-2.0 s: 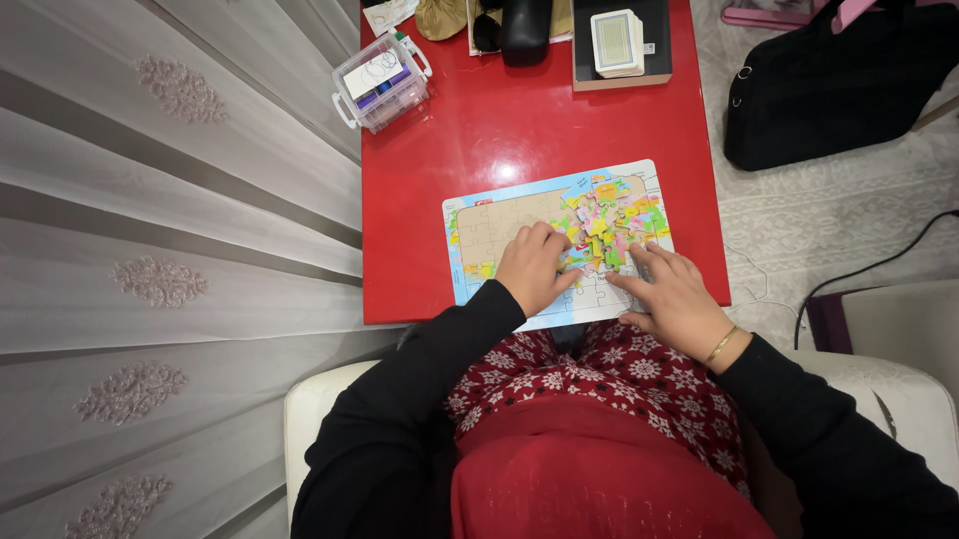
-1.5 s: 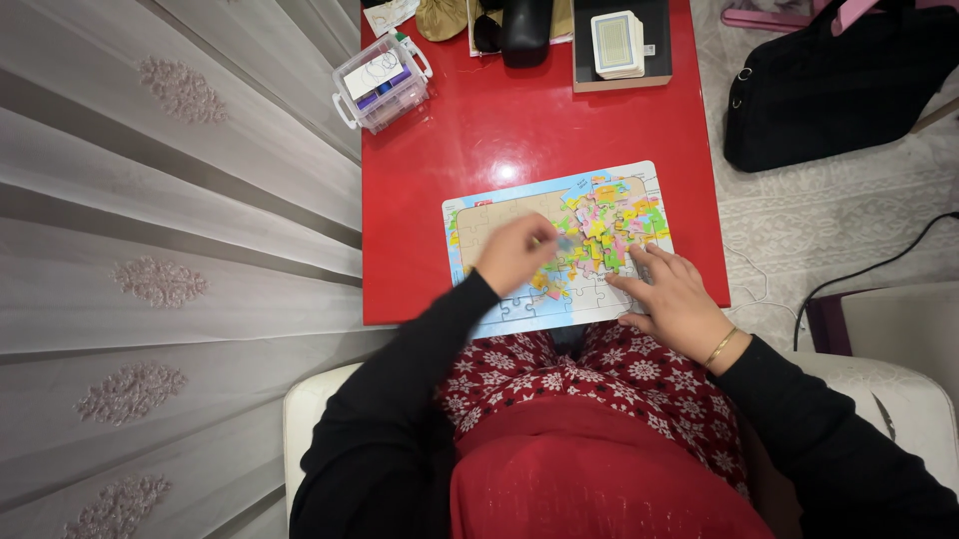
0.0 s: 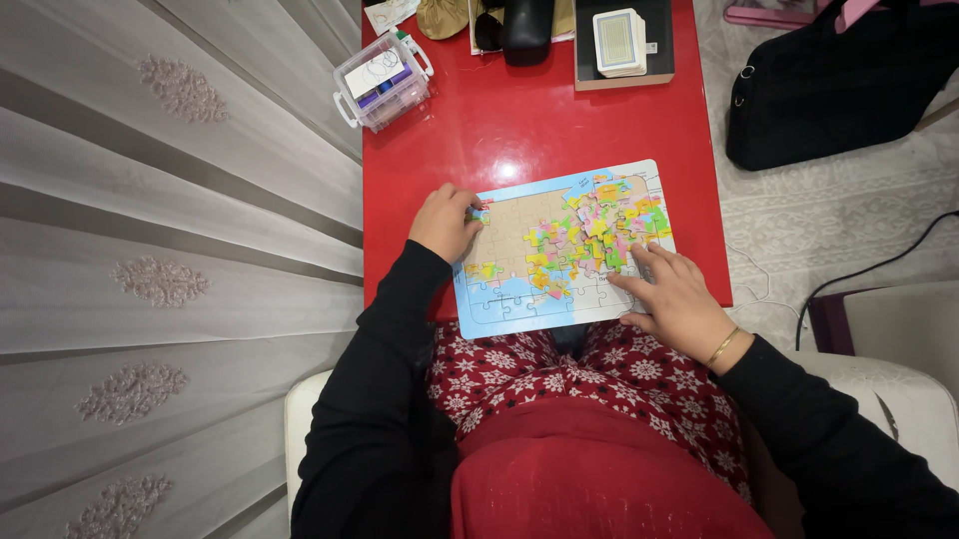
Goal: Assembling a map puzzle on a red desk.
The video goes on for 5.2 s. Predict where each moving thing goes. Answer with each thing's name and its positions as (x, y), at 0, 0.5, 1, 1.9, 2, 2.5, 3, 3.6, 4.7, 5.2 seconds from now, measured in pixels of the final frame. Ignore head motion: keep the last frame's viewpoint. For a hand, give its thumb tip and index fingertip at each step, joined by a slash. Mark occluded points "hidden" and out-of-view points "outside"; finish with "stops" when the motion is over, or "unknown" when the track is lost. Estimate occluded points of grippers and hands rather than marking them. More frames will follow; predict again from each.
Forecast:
left hand: (477, 226)/(474, 208) (445, 203)/(441, 200) (472, 222)/(465, 213) (545, 253)/(555, 231) (538, 246)/(544, 229) (570, 255)/(583, 218) (565, 284)/(569, 255) (579, 277)/(585, 237) (602, 283)/(618, 245) (571, 302)/(594, 281)

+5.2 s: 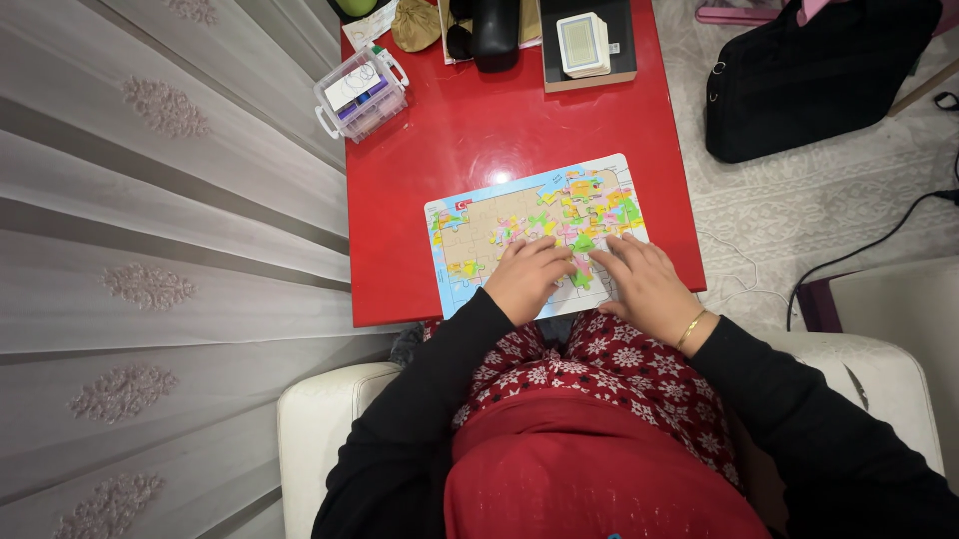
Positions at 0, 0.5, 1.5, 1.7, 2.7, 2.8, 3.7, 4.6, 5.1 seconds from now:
left hand: (551, 292)/(572, 271) (514, 238)/(516, 213) (556, 248)/(563, 222) (560, 241)/(570, 226) (560, 238)/(571, 223) (558, 236)/(573, 215) (558, 233)/(578, 215) (569, 226)/(572, 209) (576, 219)/(575, 211)

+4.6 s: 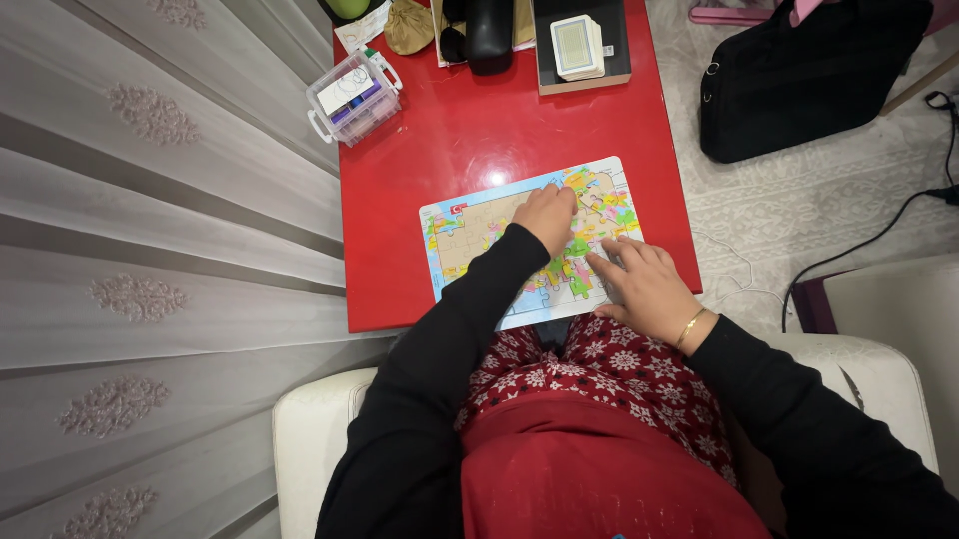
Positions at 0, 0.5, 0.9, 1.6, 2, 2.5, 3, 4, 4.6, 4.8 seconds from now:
blue puzzle piece with red mark: hidden hidden hidden hidden (578, 183) (581, 183) (582, 176) (448, 219) stops
left hand: (565, 227)/(568, 211) (572, 220)/(571, 213) (566, 221)/(570, 210) (575, 217)/(591, 175) (556, 221)/(569, 208) (555, 199)/(559, 181) (573, 173)/(567, 169) (434, 212)/(429, 208) (427, 198)/(435, 191) (434, 200)/(442, 192)

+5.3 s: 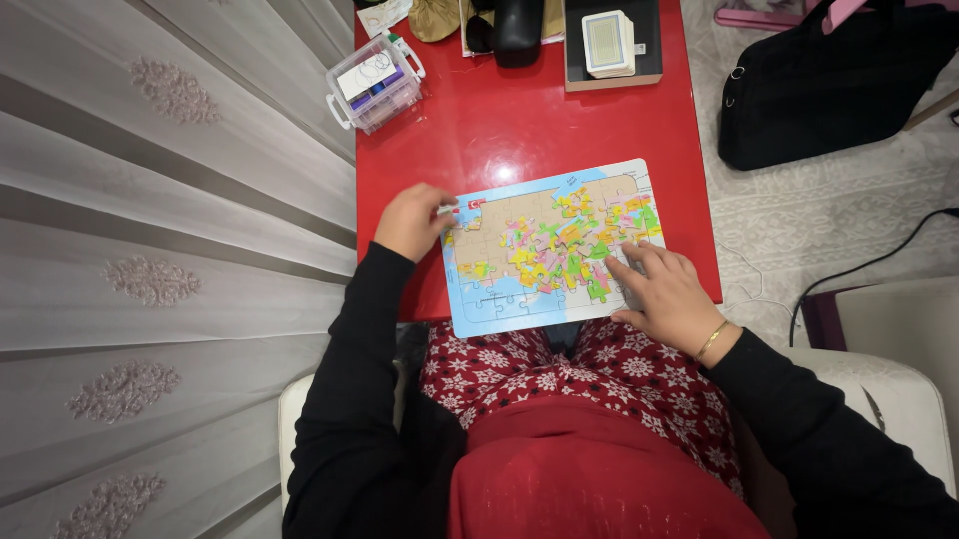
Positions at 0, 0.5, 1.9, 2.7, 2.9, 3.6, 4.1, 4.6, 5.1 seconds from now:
blue and yellow puzzle piece: (571, 202) (571, 202) (571, 202) (571, 202) (572, 204) (574, 192) (586, 196) stops
left hand: (452, 220)/(449, 205) (482, 219)/(486, 207) (466, 226)/(484, 219) (541, 217)/(551, 193) (552, 225)/(566, 206) (574, 206)/(569, 182) (570, 207)/(583, 194) (586, 220)/(582, 196) (580, 217)/(579, 204)

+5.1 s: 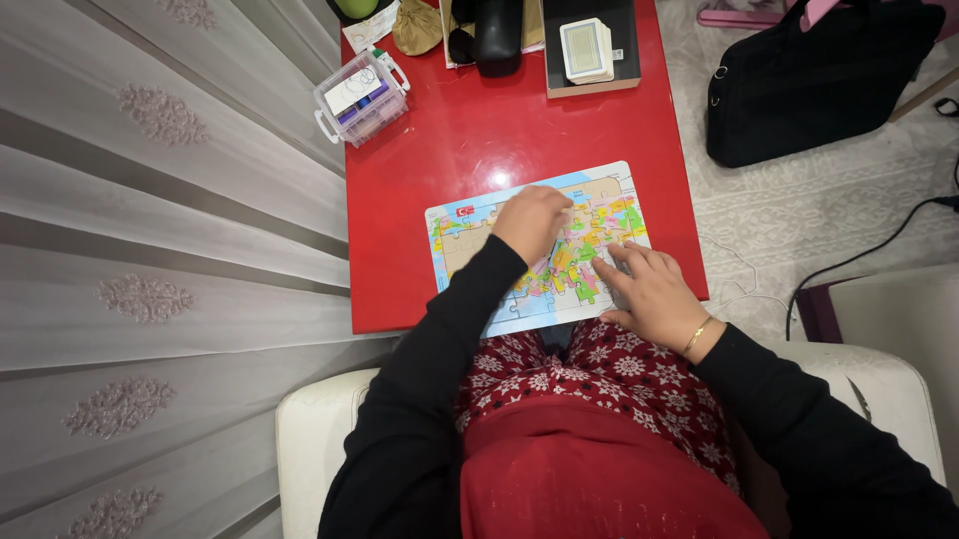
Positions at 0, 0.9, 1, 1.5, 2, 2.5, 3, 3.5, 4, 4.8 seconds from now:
yellow and green puzzle piece: hidden hidden hidden hidden hidden (529, 215) (529, 214) (540, 207) (546, 200) (545, 200)
left hand: (567, 218)/(566, 205) (600, 248)/(582, 194) (587, 230)/(566, 175) (464, 221)/(458, 201) (547, 295)/(557, 265) (532, 263)/(523, 230) (561, 248)/(545, 225) (532, 206)/(523, 202) (536, 193)/(528, 193) (529, 186)/(521, 186)

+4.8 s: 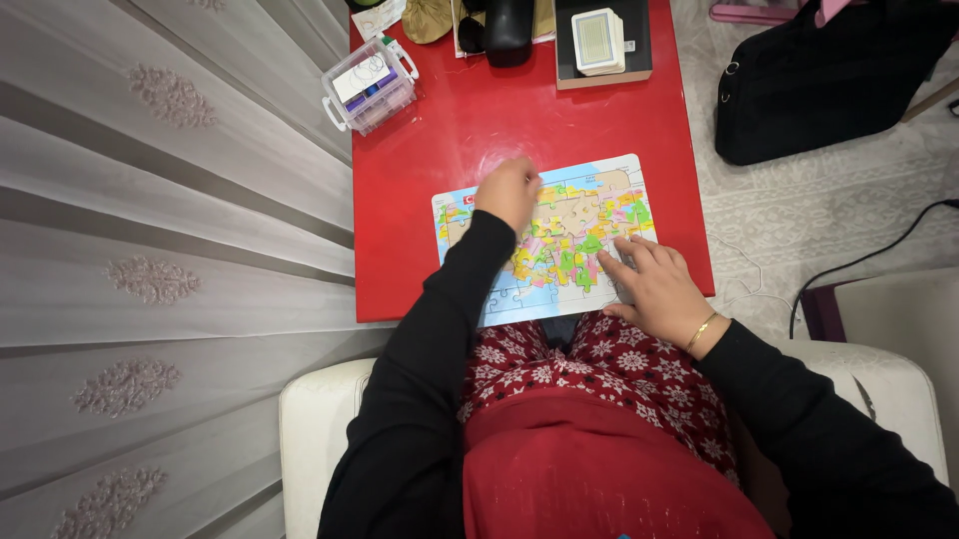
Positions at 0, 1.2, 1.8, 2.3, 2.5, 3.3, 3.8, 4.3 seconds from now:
left hand: (536, 180)/(528, 180) (602, 248)/(591, 192) (602, 241)/(584, 187) (462, 224)/(456, 202) (479, 227)/(478, 213) (496, 248)/(486, 231) (489, 245)/(482, 228) (486, 232)/(486, 224)

